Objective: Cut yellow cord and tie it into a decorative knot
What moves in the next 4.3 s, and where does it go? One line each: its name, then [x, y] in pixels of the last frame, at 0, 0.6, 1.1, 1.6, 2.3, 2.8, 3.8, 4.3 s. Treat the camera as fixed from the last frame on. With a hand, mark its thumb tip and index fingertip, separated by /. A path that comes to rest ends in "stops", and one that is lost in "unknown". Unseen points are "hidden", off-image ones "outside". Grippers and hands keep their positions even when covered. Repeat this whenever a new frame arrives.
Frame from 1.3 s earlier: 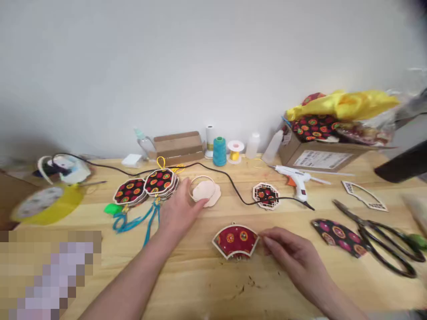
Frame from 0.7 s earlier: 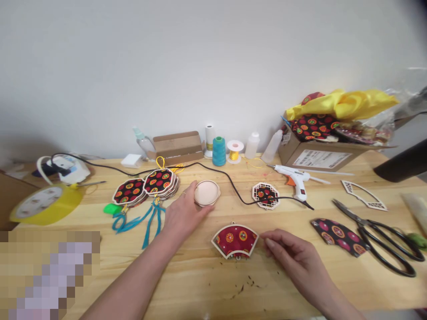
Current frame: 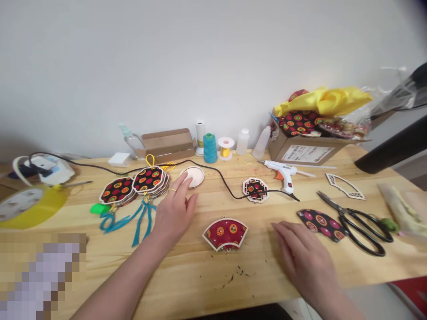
dark patterned fan-shaped fabric piece: [322, 224] [316, 224] [357, 168] [347, 173] [327, 181] stops
left hand: [194, 193]/[192, 178] [204, 210]/[204, 197] [196, 203]/[197, 195] [199, 206]/[203, 198] [218, 240]/[219, 220] [216, 240]/[220, 220] [220, 241]/[220, 220] [220, 240]/[222, 221]
right hand: [279, 236]/[272, 225] [312, 227]/[304, 208] [343, 168]/[355, 172] [315, 177]/[312, 179] [239, 242]/[236, 220] stops

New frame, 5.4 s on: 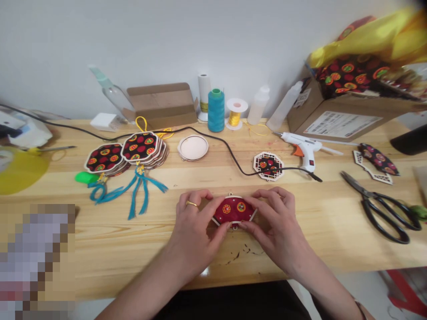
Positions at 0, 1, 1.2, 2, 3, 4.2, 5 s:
left hand: [225, 219]/[228, 198] [225, 220]/[226, 198] [225, 220]/[225, 198] [214, 210]/[212, 184] [211, 207]/[211, 184] [205, 206]/[207, 185] [204, 213]/[210, 221]
right hand: [245, 219]/[243, 198] [245, 221]/[242, 199] [247, 221]/[246, 196] [273, 208]/[263, 191] [269, 213]/[258, 193] [270, 217]/[269, 226] [267, 216]/[266, 224]

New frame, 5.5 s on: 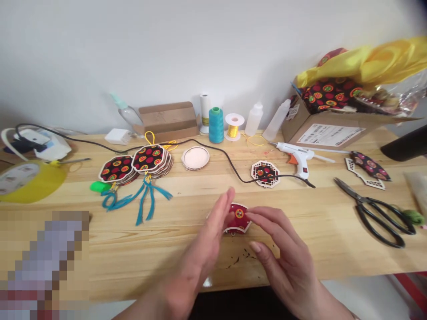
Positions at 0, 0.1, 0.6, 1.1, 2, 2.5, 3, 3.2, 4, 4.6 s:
right hand: [257, 244]/[249, 218] [250, 250]/[247, 218] [251, 267]/[253, 269] [252, 229]/[248, 209] [246, 228]/[243, 206] [246, 227]/[241, 207] [246, 226]/[243, 206] [246, 227]/[243, 207] [247, 227]/[246, 205] [261, 219]/[257, 204]

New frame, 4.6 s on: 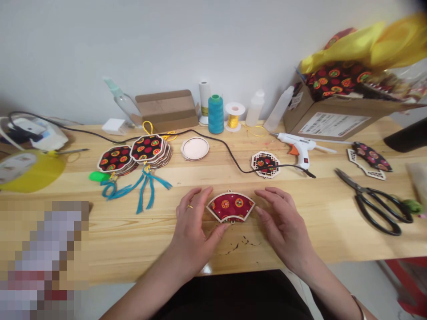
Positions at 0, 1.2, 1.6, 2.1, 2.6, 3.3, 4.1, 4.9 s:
left hand: [223, 219]/[214, 189] [203, 199]/[208, 198] [208, 203]/[214, 201] [215, 202]/[217, 204] [140, 175]/[146, 181] [214, 202]/[215, 201] [135, 180]/[131, 155] [222, 212]/[226, 189]
right hand: [260, 208]/[257, 193] [234, 214]/[233, 188] [235, 213]/[233, 189] stops

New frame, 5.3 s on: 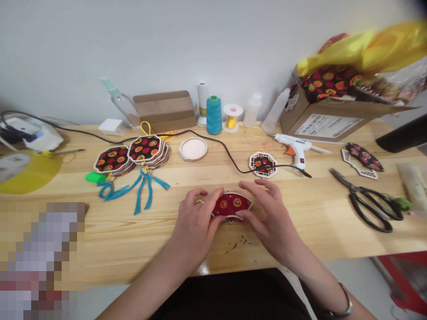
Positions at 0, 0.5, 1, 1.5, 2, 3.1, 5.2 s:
left hand: [220, 212]/[223, 189] [221, 212]/[223, 190] [215, 210]/[221, 189] [219, 215]/[222, 191] [218, 214]/[222, 191] [213, 217]/[231, 205] [209, 223]/[232, 209]

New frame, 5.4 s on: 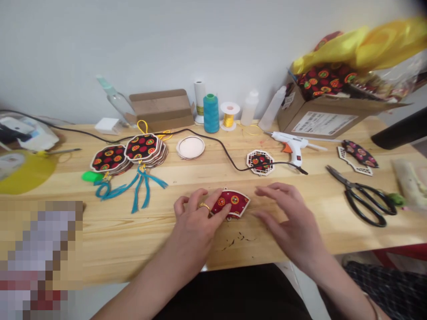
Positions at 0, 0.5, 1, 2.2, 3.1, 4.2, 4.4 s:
red fan-shaped wood-framed ornament: [229, 203] [228, 203] [228, 203] [229, 204] [228, 206] [239, 218] [237, 221]
left hand: [209, 219]/[229, 206] [209, 218]/[230, 206] [212, 214]/[230, 206] [222, 217]/[221, 190] [220, 217]/[222, 192] [226, 231]/[234, 203] [232, 240]/[224, 195]
right hand: [261, 206]/[260, 190] [241, 212]/[241, 191] [241, 211]/[240, 190] [243, 214]/[243, 188] [239, 215]/[238, 189] [251, 204]/[244, 205] [251, 206]/[244, 208]

